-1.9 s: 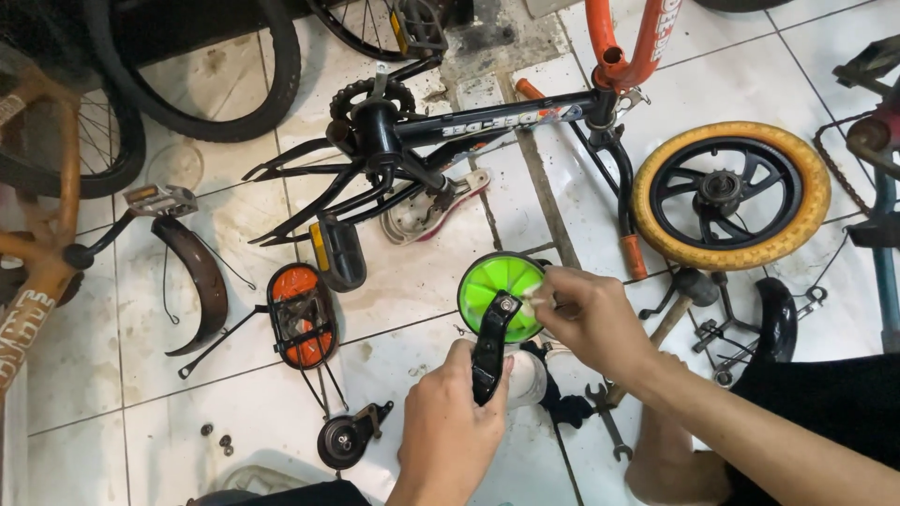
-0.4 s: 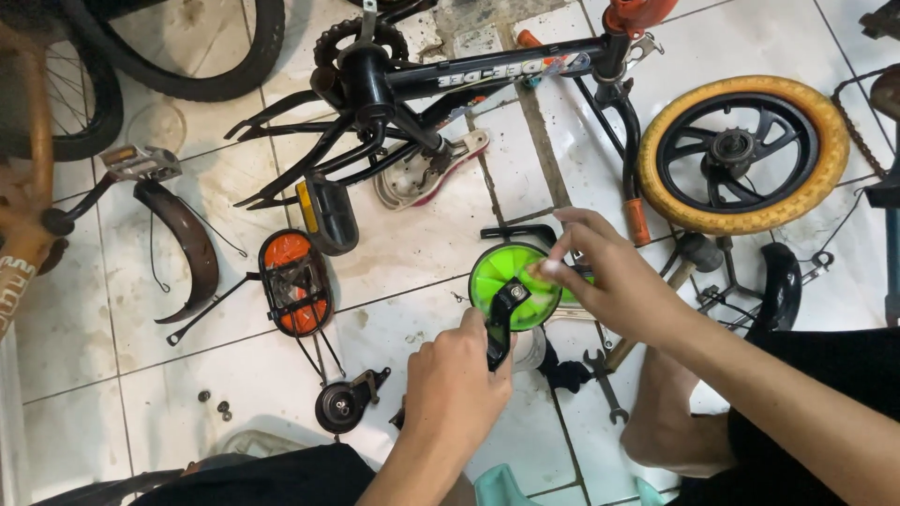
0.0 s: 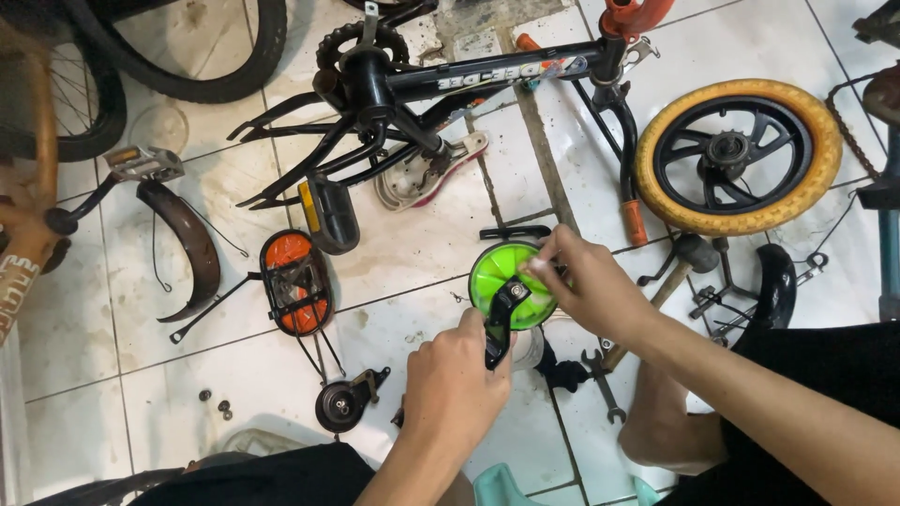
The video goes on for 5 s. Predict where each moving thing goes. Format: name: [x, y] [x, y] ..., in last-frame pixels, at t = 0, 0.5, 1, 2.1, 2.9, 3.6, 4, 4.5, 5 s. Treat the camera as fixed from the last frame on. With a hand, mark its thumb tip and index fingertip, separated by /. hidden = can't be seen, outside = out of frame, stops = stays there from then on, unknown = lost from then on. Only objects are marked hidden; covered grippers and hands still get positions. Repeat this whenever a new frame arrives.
green training wheel with black bracket: [512, 295] [500, 278] [503, 265] [500, 291] [504, 288] [502, 280] [502, 282] [494, 282] [468, 273]
small stained cleaning pad: [532, 264] [530, 279] [531, 260] [501, 293] [498, 309] [497, 323] [497, 319] [515, 302] [518, 343]
left hand: [506, 344]/[479, 343] [501, 325]/[481, 336] [521, 329]/[511, 332] [509, 318]/[465, 271] [441, 293]/[453, 257] [454, 285]/[456, 246] [454, 278]/[457, 248] [452, 275]/[450, 253] [487, 321]/[417, 251]
right hand: [533, 270]/[544, 264] [529, 287]/[550, 288] [538, 267]/[550, 266] [516, 303]/[515, 293] [512, 348]/[493, 332] [516, 326]/[500, 317] [511, 316]/[498, 317] [530, 306]/[520, 299] [518, 337]/[518, 333]

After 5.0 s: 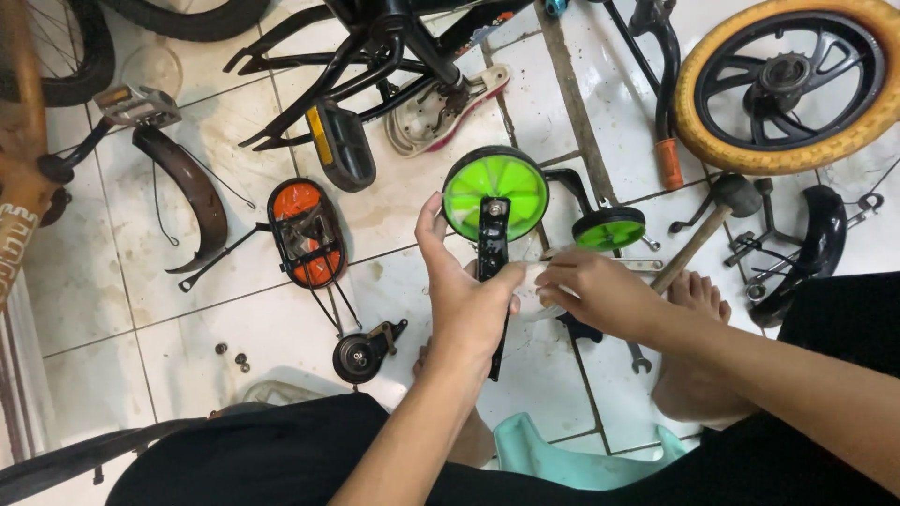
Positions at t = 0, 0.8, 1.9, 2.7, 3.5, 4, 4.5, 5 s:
green training wheel with black bracket: [494, 219] [505, 223] [501, 238] [496, 238] [495, 241] [495, 243] [507, 246] [510, 247]
small stained cleaning pad: [546, 295] hidden hidden hidden [544, 275] [543, 261] [542, 242] [529, 227]
left hand: [515, 272]/[435, 197] [517, 283]/[455, 211] [516, 285]/[457, 211] [511, 284]/[458, 210] [509, 286]/[467, 215] [510, 287]/[468, 217] [519, 289]/[474, 215] [521, 288]/[478, 216]
right hand: [545, 289]/[546, 285] [542, 303]/[547, 308] [549, 283]/[548, 295] [567, 278]/[550, 277] [551, 282]/[541, 268] [544, 292]/[538, 284] [558, 251]/[541, 236] [544, 232]/[527, 221]

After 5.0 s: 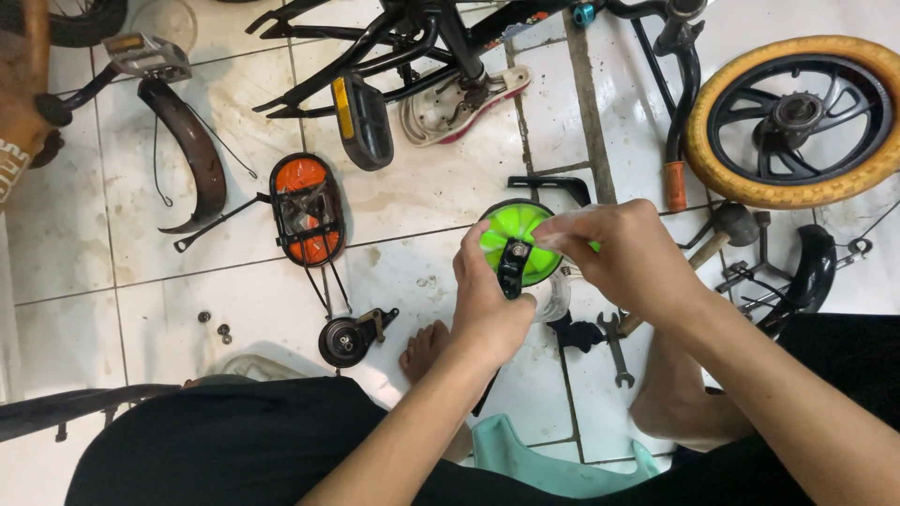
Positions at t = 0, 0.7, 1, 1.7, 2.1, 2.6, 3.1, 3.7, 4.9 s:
green training wheel with black bracket: [516, 256] [515, 256] [513, 260] [497, 256] [500, 249] [505, 250] [505, 252] [507, 242] [512, 241]
small stained cleaning pad: [543, 239] [533, 223] [530, 231] [524, 248] [526, 256] [536, 229] [536, 230] [536, 230] hidden
left hand: [524, 299]/[486, 222] [524, 306]/[487, 225] [520, 307]/[485, 224] [513, 289]/[473, 207] [513, 290]/[475, 223] [516, 299]/[491, 228] [524, 294]/[490, 233] [519, 282]/[496, 233] [515, 299]/[508, 237]
right hand: [557, 246]/[541, 233] [546, 229]/[526, 222] [529, 227]/[518, 222] [529, 251]/[526, 245] [535, 260]/[527, 252] [546, 232]/[533, 228] [526, 250]/[534, 258] [542, 232]/[539, 227] [541, 253]/[537, 236]

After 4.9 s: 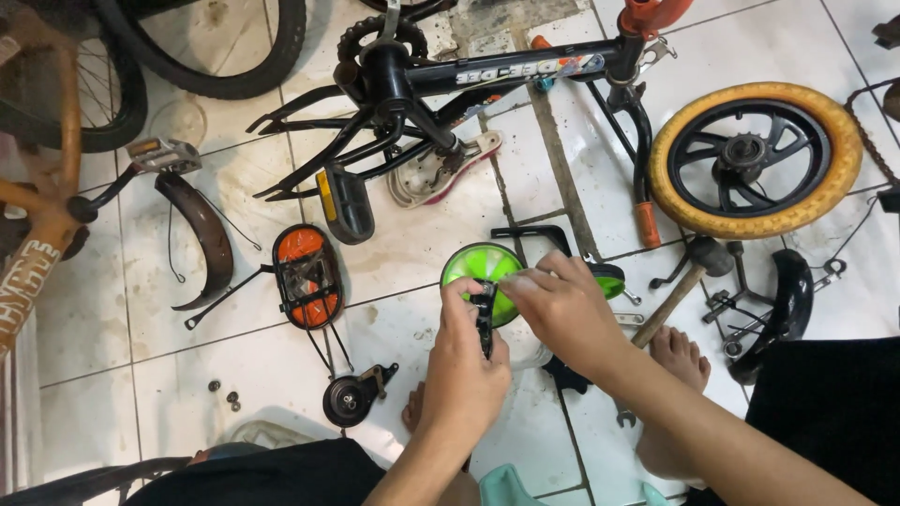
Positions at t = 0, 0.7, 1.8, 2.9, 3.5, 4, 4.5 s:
right hand: [513, 300]/[507, 286] [510, 286]/[506, 273] [501, 297]/[498, 287] [510, 289]/[505, 280] [513, 292]/[499, 272] [515, 314]/[509, 303] [519, 283]/[507, 268]

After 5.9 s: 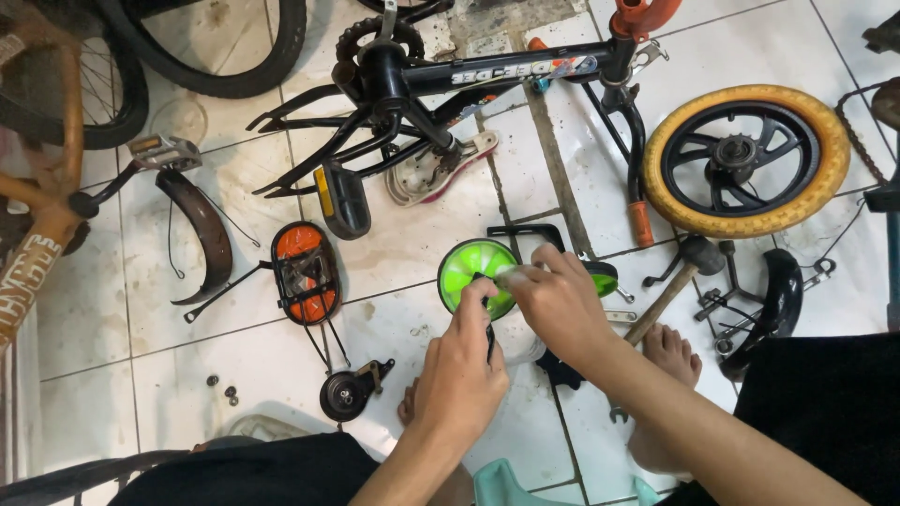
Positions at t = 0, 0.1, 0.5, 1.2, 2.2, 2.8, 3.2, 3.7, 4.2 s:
small stained cleaning pad: [503, 280] [506, 280] [508, 277] [512, 270] [511, 279] [513, 280] [519, 277] [521, 266] [518, 265]
left hand: [484, 356]/[491, 289] [484, 356]/[491, 290] [486, 345]/[483, 289] [490, 343]/[480, 286] [490, 339]/[484, 288] [494, 326]/[476, 276] [491, 318]/[468, 271] [498, 324]/[481, 276] [498, 331]/[483, 285]
right hand: [515, 291]/[505, 280] [518, 295]/[506, 280] [517, 293]/[505, 282] [520, 276]/[513, 267] [520, 298]/[513, 279] [521, 298]/[512, 282] [526, 290]/[519, 275] [530, 277]/[522, 266] [532, 276]/[519, 267]

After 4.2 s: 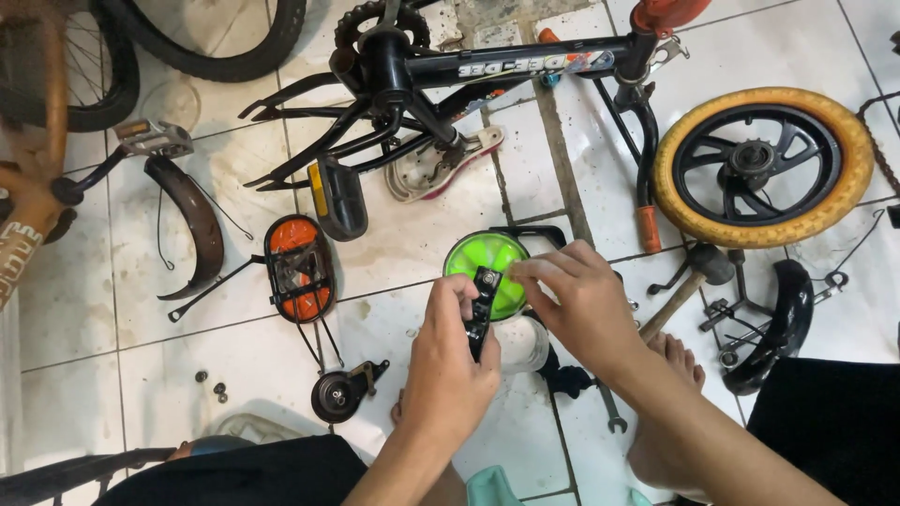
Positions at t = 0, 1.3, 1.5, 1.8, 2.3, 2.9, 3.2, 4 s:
green training wheel with black bracket: [485, 284] [493, 278] [493, 278] [493, 279] [503, 270] [500, 274] [500, 278] [505, 281]
small stained cleaning pad: [513, 270] [510, 252] [510, 254] [516, 263] [498, 288] [489, 303] [536, 261] [503, 274]
left hand: [490, 341]/[474, 292] [491, 340]/[485, 291] [491, 340]/[484, 295] [491, 341]/[479, 292] [496, 339]/[485, 296] [491, 345]/[485, 300] [492, 333]/[475, 300] [457, 299]/[444, 279]
right hand: [527, 282]/[514, 272] [524, 273]/[511, 252] [524, 274]/[511, 254] [529, 284]/[520, 272] [510, 300]/[497, 287] [506, 312]/[492, 299] [540, 274]/[535, 260] [511, 294]/[503, 277]

